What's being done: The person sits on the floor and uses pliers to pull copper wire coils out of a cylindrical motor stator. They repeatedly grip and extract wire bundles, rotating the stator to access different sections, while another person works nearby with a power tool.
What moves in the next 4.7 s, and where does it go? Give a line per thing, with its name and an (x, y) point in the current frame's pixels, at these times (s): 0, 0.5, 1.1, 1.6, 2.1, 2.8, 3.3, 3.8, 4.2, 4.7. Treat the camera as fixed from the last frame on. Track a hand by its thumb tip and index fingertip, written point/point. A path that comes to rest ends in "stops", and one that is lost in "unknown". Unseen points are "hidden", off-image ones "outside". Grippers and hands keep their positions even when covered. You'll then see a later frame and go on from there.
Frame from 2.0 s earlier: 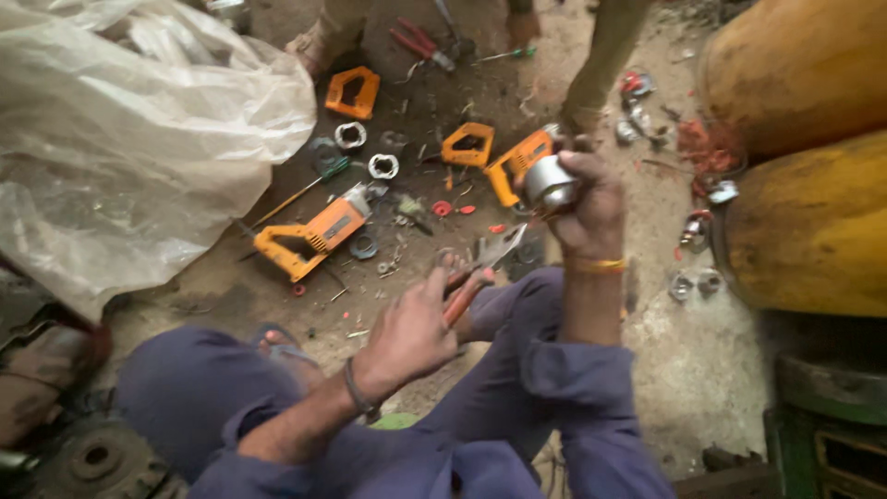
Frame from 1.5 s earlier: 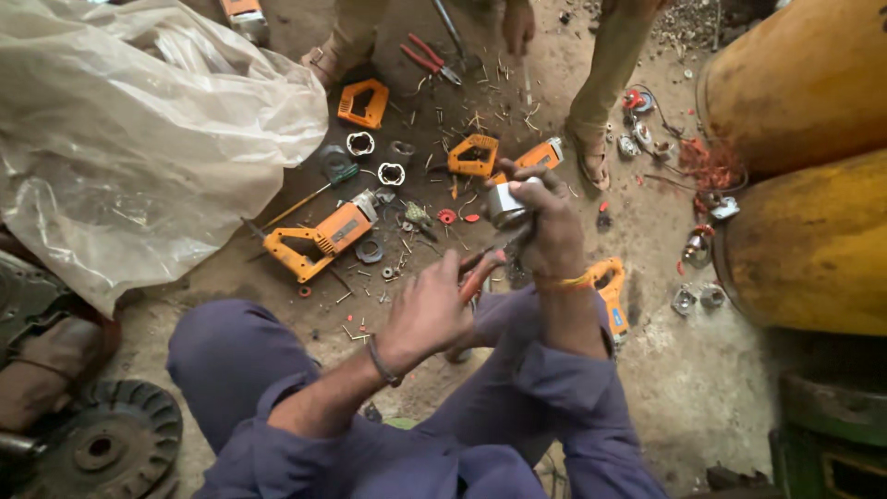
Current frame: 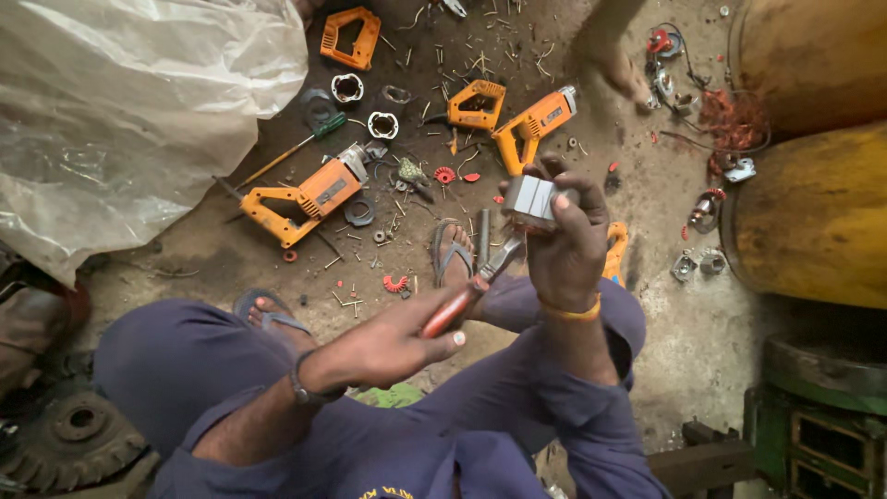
red-handled combination pliers: (473, 288) (472, 284) (474, 273) (491, 269) (493, 251) (484, 291) (415, 360) (461, 292) (525, 237) (513, 232)
steel motor stator with copper coils: (534, 202) (523, 196) (547, 189) (553, 171) (545, 161) (565, 149) (775, 174) (666, 159) (611, 150) (593, 152)
left hand: (462, 343)/(474, 288) (464, 336)/(480, 278) (455, 314)/(443, 235) (473, 312)/(466, 276) (472, 293)/(449, 227) (478, 335)/(504, 269) (374, 403)/(399, 372) (431, 340)/(455, 293) (492, 293)/(505, 206) (478, 289)/(499, 212)
right hand: (559, 204)/(559, 184) (548, 197)/(550, 181) (595, 201)/(552, 145) (589, 135)/(557, 122) (560, 124)/(530, 123) (596, 106)/(567, 110) (837, 156)/(809, 130) (715, 141)/(685, 122) (661, 122)/(611, 108) (638, 119)/(588, 112)

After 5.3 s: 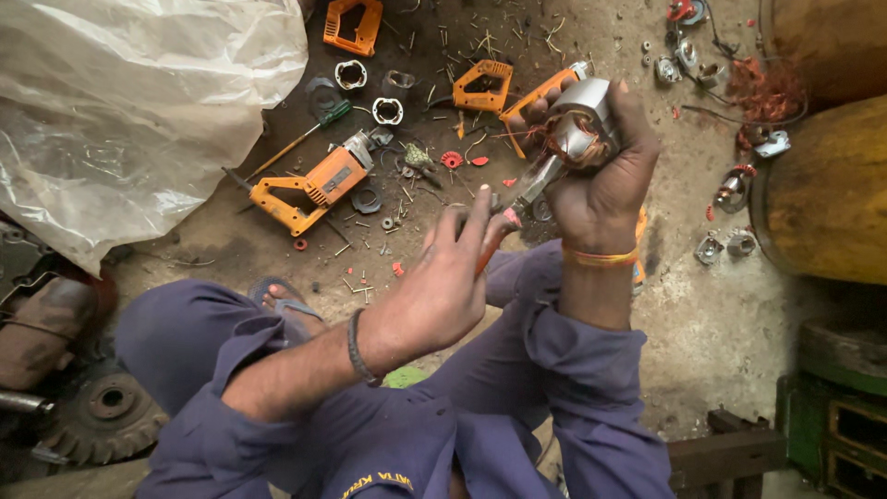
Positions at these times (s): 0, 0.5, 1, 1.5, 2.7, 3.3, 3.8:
red-handled combination pliers: (510, 216) (507, 209) (521, 203) (468, 161) (461, 197) (480, 205) (483, 227)
steel motor stator with copper coils: (582, 125) (578, 118) (584, 102) (568, 78) (554, 133) (569, 129) (581, 122)
left hand: (475, 267)/(498, 200) (491, 250)/(489, 209) (521, 260)/(512, 229) (471, 183)/(442, 168) (467, 227)/(440, 207) (477, 248)/(469, 216) (473, 277)/(478, 196)
right hand: (629, 83)/(572, 81) (618, 87)/(580, 75) (620, 56)/(572, 62) (616, 76)/(563, 51) (562, 135)/(549, 52) (564, 114)/(580, 62) (576, 113)/(616, 53)

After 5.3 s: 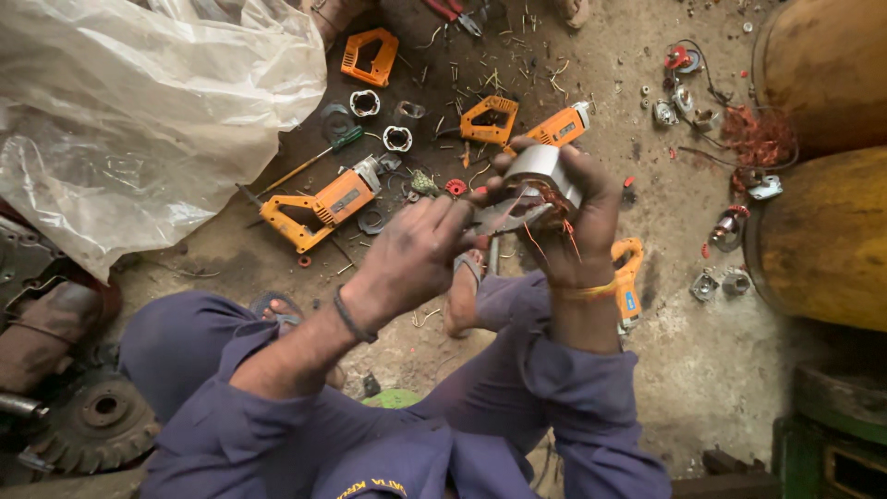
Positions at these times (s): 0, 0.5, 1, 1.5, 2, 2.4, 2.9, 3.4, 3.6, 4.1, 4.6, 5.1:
red-handled combination pliers: (475, 229) (463, 216) (410, 184) (464, 207) (482, 209) (478, 223) (508, 270) (482, 233) (513, 277) (488, 276) (488, 252) (480, 243)
steel motor stator with copper coils: (541, 186) (536, 198) (603, 165) (601, 164) (554, 154) (554, 166) (553, 202) (577, 161) (566, 219) (580, 183) (575, 183) (564, 174)
left hand: (482, 242)/(468, 222) (454, 208)/(413, 184) (430, 233)/(412, 229) (442, 287)/(466, 245) (450, 255)/(467, 207) (465, 255)/(453, 213) (472, 326)/(493, 286) (486, 258)/(473, 227) (477, 335)/(484, 307) (470, 314)/(501, 276) (477, 302)/(489, 250) (471, 270)/(457, 226)
right hand: (576, 148)/(516, 141) (552, 167)/(514, 171) (643, 120)/(592, 125) (646, 120)/(593, 124) (594, 116)/(561, 132) (560, 133)/(548, 130) (577, 163)/(536, 165) (555, 129)/(575, 122) (579, 167)/(542, 178) (528, 171)/(544, 169) (543, 166)/(563, 162) (546, 157)/(568, 146)

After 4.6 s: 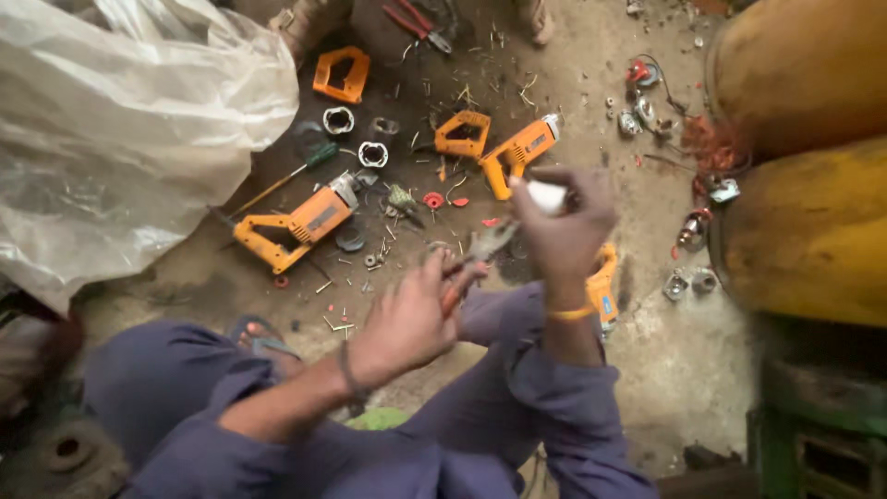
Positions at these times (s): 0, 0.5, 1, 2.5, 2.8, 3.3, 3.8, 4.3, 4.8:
red-handled combination pliers: (468, 266) (460, 258) (450, 235) (463, 265) (439, 237) (458, 195) (433, 219) (446, 229) (461, 257)
steel motor stator with copper coils: (549, 197) (538, 188) (543, 222) (553, 206) (533, 193) (520, 167) (504, 178) (498, 187) (506, 198)
left hand: (460, 316)/(469, 264) (452, 285)/(436, 242) (435, 236)/(399, 229) (459, 286)/(447, 281) (432, 257)/(404, 252) (460, 209)/(437, 215) (438, 226)/(417, 227) (445, 236)/(436, 258) (443, 226)/(420, 264)
right hand: (517, 182)/(536, 177) (520, 173)/(541, 161) (550, 202)/(556, 190) (563, 200)/(572, 174) (530, 191)/(530, 170) (507, 131)/(520, 127) (515, 159)/(497, 152) (513, 164)/(487, 118) (538, 170)/(498, 136)

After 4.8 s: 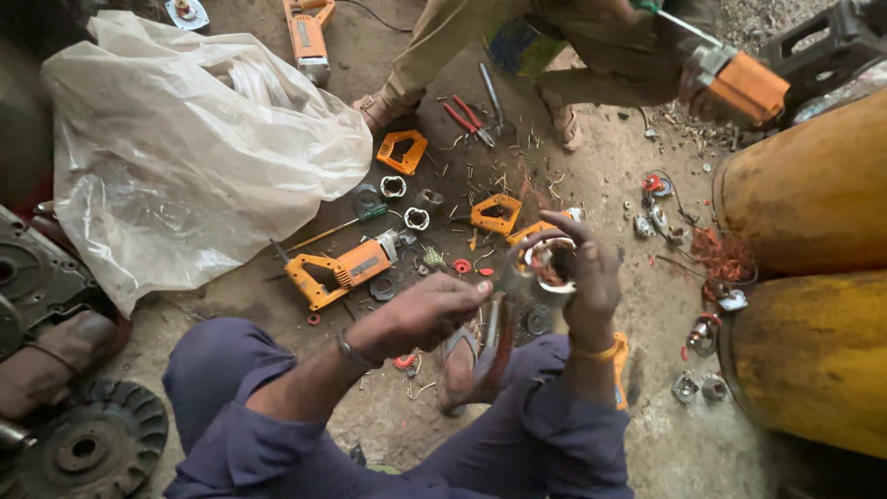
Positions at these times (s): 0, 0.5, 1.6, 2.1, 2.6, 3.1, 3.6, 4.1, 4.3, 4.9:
red-handled combination pliers: (499, 313) (495, 299) (521, 268) (495, 275) (469, 282) (445, 289) (466, 335) (464, 329) (456, 304) (454, 324)
steel motor stator with copper coils: (550, 265) (544, 279) (564, 240) (536, 247) (510, 253) (485, 258) (504, 306) (501, 299) (477, 263) (481, 289)
left hand: (488, 283)/(460, 315) (487, 304)/(458, 318) (497, 302)/(497, 290) unknown
right hand: (582, 245)/(547, 215) (584, 263)/(543, 211) (471, 216)/(483, 185) (398, 162)/(403, 133) (428, 190)/(422, 170) (443, 288)/(421, 298) (449, 356)/(452, 364) (442, 329)/(438, 353) (486, 305)/(445, 294) (502, 260)/(477, 260)

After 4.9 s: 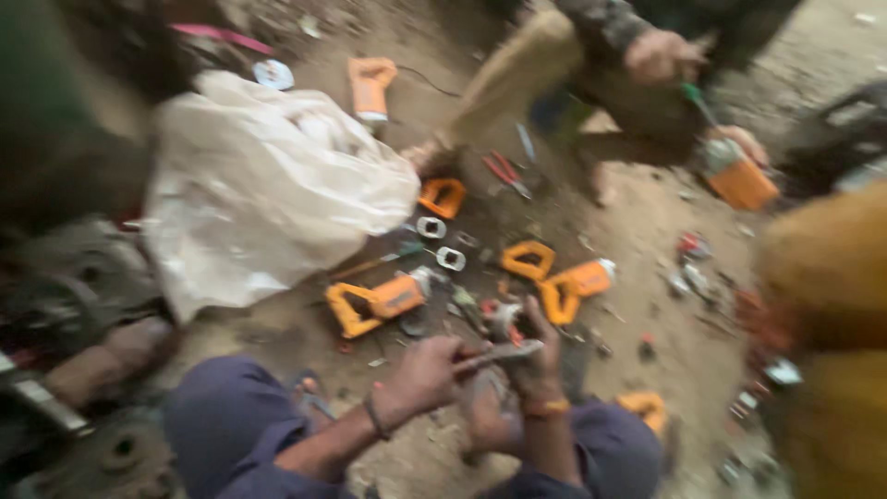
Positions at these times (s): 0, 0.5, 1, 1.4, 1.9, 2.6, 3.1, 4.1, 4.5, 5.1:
red-handled combination pliers: (482, 360) (491, 356) (503, 380) (484, 377) (488, 387) (478, 385) (468, 387) (484, 391) (480, 393) (485, 383)
steel motor stator with copper coils: (511, 327) (542, 312) (534, 326) (513, 328) (587, 333) (566, 332) (536, 333) (560, 355) (548, 363) (546, 345)
left hand: (473, 376)/(460, 366) (486, 391)/(479, 388) (488, 414)/(485, 405) (491, 402)/(487, 412) (463, 426)/(469, 416) (468, 419)/(484, 376) (460, 415)/(463, 373) (476, 403)/(473, 388) (463, 396)/(465, 382) (477, 397)/(470, 391)
right hand: (534, 301)/(509, 299) (556, 300)/(542, 291) (555, 311)/(535, 298) (546, 303)/(506, 304) (633, 321)/(601, 311) (582, 331)/(582, 297) (522, 339)/(549, 295) (578, 343)/(546, 322) (567, 337)/(525, 331) (557, 343)/(553, 317)

